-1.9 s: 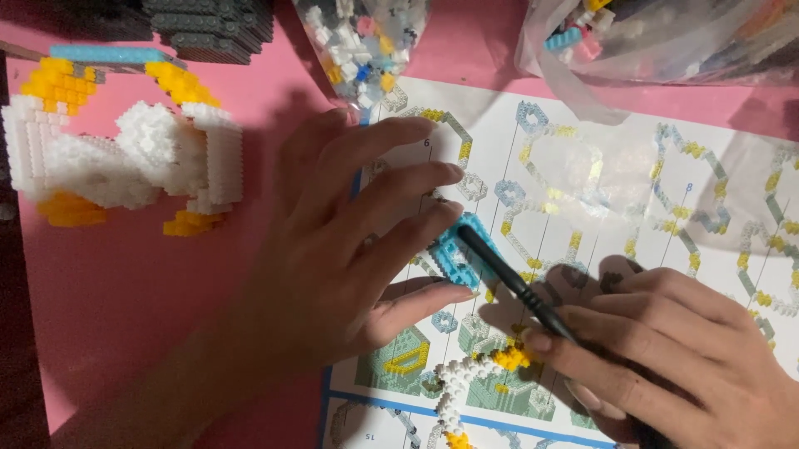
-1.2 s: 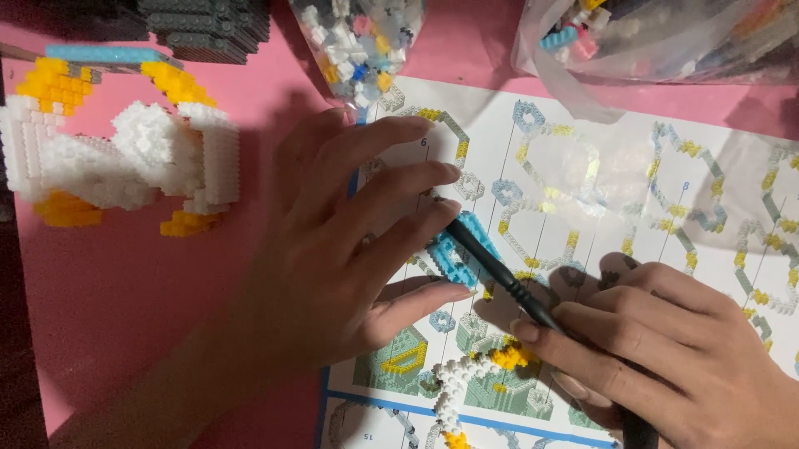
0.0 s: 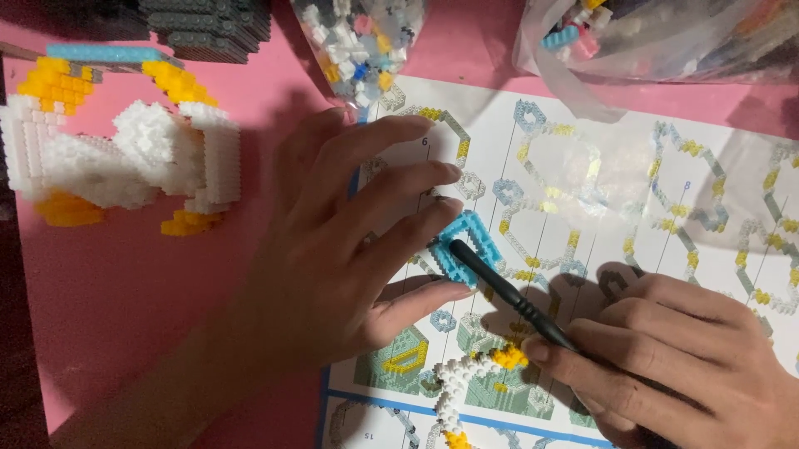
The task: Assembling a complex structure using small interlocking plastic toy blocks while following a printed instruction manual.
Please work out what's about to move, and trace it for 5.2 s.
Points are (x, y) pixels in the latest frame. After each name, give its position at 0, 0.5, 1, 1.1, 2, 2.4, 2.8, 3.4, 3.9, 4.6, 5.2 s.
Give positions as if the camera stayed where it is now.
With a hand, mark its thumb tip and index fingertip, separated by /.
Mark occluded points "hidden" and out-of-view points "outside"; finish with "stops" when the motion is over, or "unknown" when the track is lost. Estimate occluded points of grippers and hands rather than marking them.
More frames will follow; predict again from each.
black plastic toy hammer: (558, 338) (559, 356) (562, 355) (574, 355) (586, 371) (602, 365) (646, 187) (635, 189) stops
small light blue block ring: (466, 248) (467, 247) (468, 246) (466, 249) (470, 252) (472, 255) (476, 269) (483, 336) (467, 309) (396, 299) (411, 264)
large white and yellow block ring with blue loop: (524, 405) (524, 405) (524, 405) (524, 405) (524, 405) (524, 405) (524, 405) (524, 405) (524, 405) (533, 411) (587, 420)
left hand: (488, 290)/(446, 216) (481, 288)/(446, 216) (485, 291)/(450, 215) (486, 291)/(449, 215) (489, 293)/(448, 224) (489, 291)/(448, 228) (481, 278)/(469, 255) (450, 297)/(485, 324) (445, 348)/(482, 315) (389, 288)/(413, 213) (402, 258)/(429, 225)
right hand: (553, 388)/(538, 350) (535, 391)/(540, 374) (540, 385)/(548, 372) (555, 384)/(558, 368) (583, 407)/(576, 397) (636, 423)/(604, 381) (619, 263)/(639, 220) (572, 334)/(636, 224) outside/(526, 365) outside/(518, 387) outside/(581, 386)

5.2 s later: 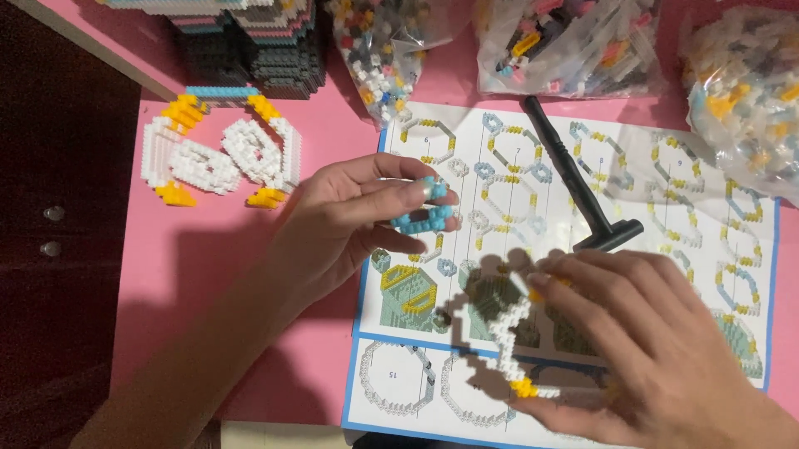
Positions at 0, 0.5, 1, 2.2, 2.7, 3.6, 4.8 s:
small light blue block ring: (422, 207) (442, 225) (446, 259) (448, 257) (451, 260) (442, 261) (434, 269)
large white and yellow block ring with blue loop: (562, 339) (581, 248) (561, 258) (559, 258) (568, 261) (563, 266) (569, 271)
left hand: (417, 197)/(432, 185) (443, 212)/(456, 211) (445, 237)/(463, 238) (469, 255)/(472, 257) (467, 258)/(465, 261) (456, 245)/(467, 256) (459, 261)/(457, 272)
right hand: (517, 404)/(542, 280) (525, 312)/(553, 193) (511, 318)/(526, 207) (505, 353)/(515, 209) (507, 290)/(504, 276) (488, 281)/(534, 299) (487, 298)/(569, 302)

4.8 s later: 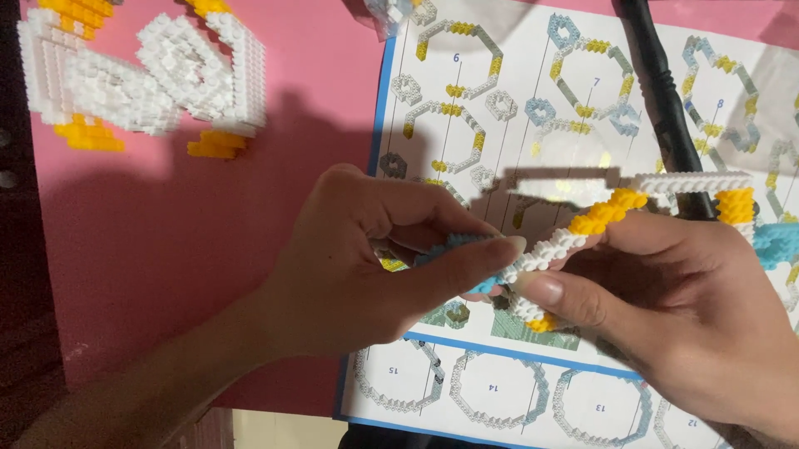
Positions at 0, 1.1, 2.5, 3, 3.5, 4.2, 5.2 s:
left hand: (506, 256)/(499, 267) (501, 255)/(491, 266) (510, 253)/(500, 263) (510, 251)/(495, 260) (507, 256)/(498, 257) (505, 256)/(495, 258) (509, 239)/(502, 251)
right hand: (527, 286)/(651, 308) (518, 281)/(570, 313) (529, 276)/(549, 299) (524, 276)/(580, 314) (527, 278)/(649, 311) (523, 275)/(624, 321) (522, 264)/(544, 293)

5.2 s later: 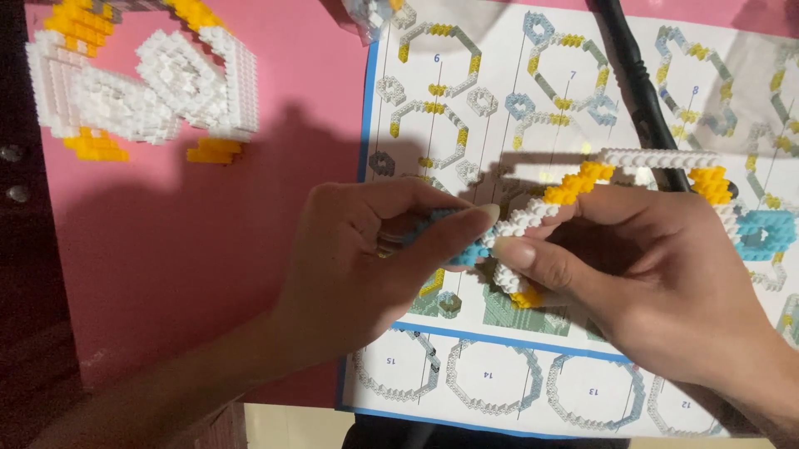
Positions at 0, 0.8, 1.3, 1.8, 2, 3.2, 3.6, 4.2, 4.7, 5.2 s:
small light blue block ring: (453, 238) (460, 224) (494, 215) (495, 254) (493, 254) (483, 251) stops
large white and yellow block ring with blue loop: (617, 228) (634, 225) (674, 218) (663, 227) (661, 231) (652, 230) (652, 229) (648, 228) stops
left hand: (482, 222)/(481, 236) (486, 218)/(503, 215) (520, 197)/(500, 229) (518, 244)/(515, 257) (518, 241)/(506, 265) (514, 245)/(497, 260) (514, 240)/(491, 259) stops
right hand: (504, 249)/(527, 276) (526, 246)/(543, 272) (565, 245)/(605, 264) (559, 263)/(560, 272) (561, 267)/(579, 276) (545, 268)/(515, 234) (542, 272)/(520, 251) (539, 267)/(518, 247) (539, 266)/(517, 245) (536, 262)/(519, 235)

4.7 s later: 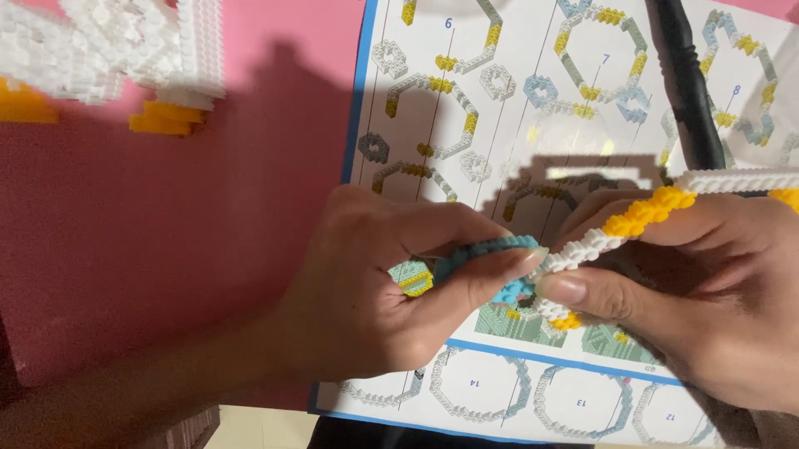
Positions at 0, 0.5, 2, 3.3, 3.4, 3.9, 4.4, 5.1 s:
small light blue block ring: (491, 267) (493, 266) (517, 233) (514, 210) (516, 209) (512, 211) (509, 201) (504, 208)
large white and yellow block ring with blue loop: (682, 252) (679, 246) (701, 235) (698, 232) (696, 231) (694, 231) stops
left hand: (527, 263)/(500, 269) (523, 262)/(500, 271) (540, 270)/(526, 284) (531, 237)/(528, 241) (528, 237)/(535, 238) (527, 238)/(528, 239) (530, 223)/(526, 243) (526, 239)/(525, 265)
right hand: (548, 283)/(523, 255) (543, 277)/(525, 244) (565, 240)/(575, 276) (570, 227)/(565, 263) (566, 224)/(571, 268) (564, 226)/(564, 250) (568, 227)/(585, 235) (562, 230)/(578, 245)

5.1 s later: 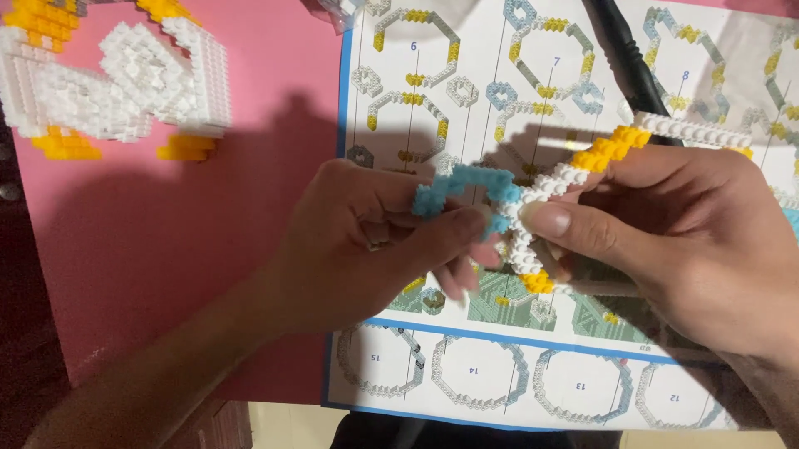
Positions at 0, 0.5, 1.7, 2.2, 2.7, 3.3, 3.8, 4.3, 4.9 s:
small light blue block ring: (466, 200) (466, 197) (463, 184) (463, 188) (465, 191) (458, 201) (457, 202) (469, 214) (448, 207)
left hand: (481, 223)/(492, 249) (479, 234)/(497, 240) (485, 215)/(496, 212) (485, 217)/(492, 223) (487, 220)/(493, 223) (499, 230)/(489, 234) (499, 236)/(487, 236) (476, 197)/(498, 186) (447, 169)/(470, 180)
right hand: (535, 220)/(551, 232) (533, 214)/(554, 230) (532, 201)/(528, 234) (525, 200)/(528, 242) (527, 201)/(533, 247) (525, 208)/(539, 256) (528, 205)/(545, 256) (525, 217)/(602, 267) (533, 214)/(500, 181)

